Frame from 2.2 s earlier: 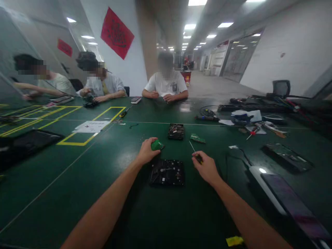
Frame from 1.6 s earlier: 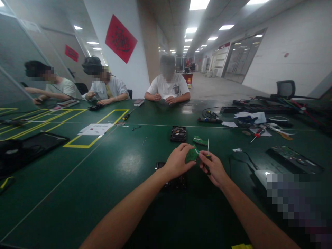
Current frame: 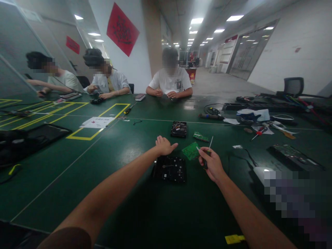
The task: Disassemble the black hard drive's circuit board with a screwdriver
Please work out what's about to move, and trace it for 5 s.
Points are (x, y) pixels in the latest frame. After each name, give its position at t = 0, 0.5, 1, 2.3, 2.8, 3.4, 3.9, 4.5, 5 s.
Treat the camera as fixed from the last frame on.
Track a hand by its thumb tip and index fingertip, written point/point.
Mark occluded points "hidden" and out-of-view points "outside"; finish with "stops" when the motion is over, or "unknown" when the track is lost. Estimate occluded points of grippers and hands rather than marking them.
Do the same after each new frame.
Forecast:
green circuit board: (190, 151) (192, 151) (192, 150) (184, 165) (181, 166) stops
small dark-handled screwdriver: (208, 152) (209, 152) (208, 152) (198, 155) (195, 157) stops
left hand: (177, 143)/(165, 138) (173, 140)/(172, 138) (155, 143)/(155, 145) (179, 188)/(179, 155) (175, 182)/(178, 155) (175, 182)/(178, 156) (175, 182)/(179, 163) (175, 180)/(179, 166) (175, 180)/(179, 162)
right hand: (199, 150)/(201, 149) (200, 150)/(203, 150) (199, 153)/(203, 148) (190, 159)/(191, 156) (188, 160)/(188, 157) (187, 163)/(188, 155) (189, 164)/(189, 159) stops

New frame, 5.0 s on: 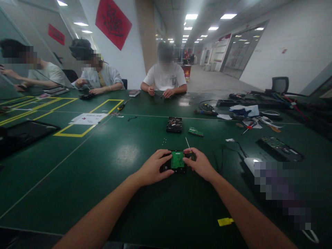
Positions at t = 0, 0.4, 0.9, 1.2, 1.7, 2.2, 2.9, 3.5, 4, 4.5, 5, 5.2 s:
left hand: (172, 173)/(176, 156) (172, 173)/(176, 159) (171, 175)/(177, 161) (171, 175)/(176, 161) (171, 174)/(175, 160) (171, 170)/(175, 164) (171, 170)/(175, 164) (172, 174)/(176, 164) (172, 174)/(176, 164) (170, 174)/(175, 164) (154, 144)/(154, 145) (154, 141)/(153, 147)

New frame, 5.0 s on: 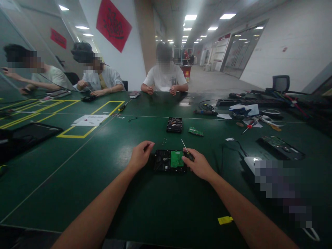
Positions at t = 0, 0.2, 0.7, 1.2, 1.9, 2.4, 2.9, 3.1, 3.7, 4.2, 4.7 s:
left hand: (154, 144)/(154, 145) (154, 141)/(153, 147) (164, 145)/(163, 142) (161, 140)/(162, 141) (164, 141)/(165, 143) (163, 141)/(163, 140) (163, 140)/(164, 140) (163, 138)/(164, 139) (166, 142)/(167, 142) (163, 137)/(163, 137) (163, 139)/(164, 138)

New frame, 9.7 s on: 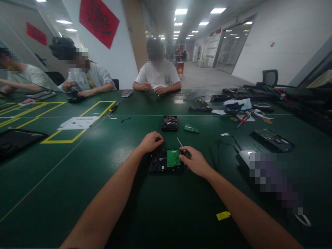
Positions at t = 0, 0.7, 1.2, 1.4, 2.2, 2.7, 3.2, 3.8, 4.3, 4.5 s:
small dark-handled screwdriver: (184, 150) (184, 150) (184, 150) (185, 150) (184, 150) (184, 150) (184, 150) (185, 150) (198, 147) (199, 148)
left hand: (163, 141)/(163, 141) (161, 140)/(163, 141) (160, 137)/(160, 138) (157, 136)/(156, 136) (158, 138)/(158, 137) (158, 138)/(160, 138) (158, 137)/(158, 137) (156, 131)/(156, 131) (190, 142)/(189, 143) (189, 143)/(188, 144)
right hand: (181, 155)/(180, 150) (181, 155)/(180, 150) (181, 155)/(180, 150) (181, 156)/(180, 150) (181, 156)/(180, 150) (181, 156)/(180, 150) (181, 156)/(179, 150) (182, 152)/(181, 151) (188, 147)/(189, 144) (188, 147)/(188, 146)

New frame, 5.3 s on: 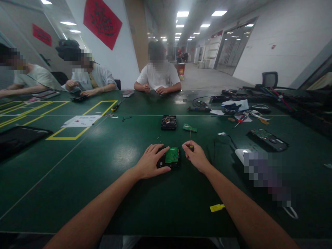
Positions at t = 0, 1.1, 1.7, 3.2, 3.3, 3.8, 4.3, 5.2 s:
green circuit board: (172, 156) (174, 156) (173, 157) (176, 162) (175, 163) (172, 161) (172, 161) (173, 164)
small dark-handled screwdriver: (191, 144) (190, 142) (190, 144) (191, 142) (192, 141) (197, 142) (196, 143) (183, 151)
black hard drive: (165, 158) (168, 158) (168, 160) (175, 156) (175, 155) (177, 156) (180, 158) (179, 162)
left hand: (168, 169)/(169, 148) (171, 170)/(172, 150) (168, 172)/(170, 150) (174, 172)/(176, 157) (172, 169)/(176, 157) (173, 175)/(173, 155) (168, 174)/(175, 157) (170, 176)/(177, 159)
right hand: (183, 145)/(183, 147) (184, 146)/(184, 147) (183, 146)/(183, 148) (185, 145)/(185, 145) (185, 145)/(185, 146) (190, 146)/(191, 147) (189, 146)/(190, 148) (180, 152)/(180, 154)

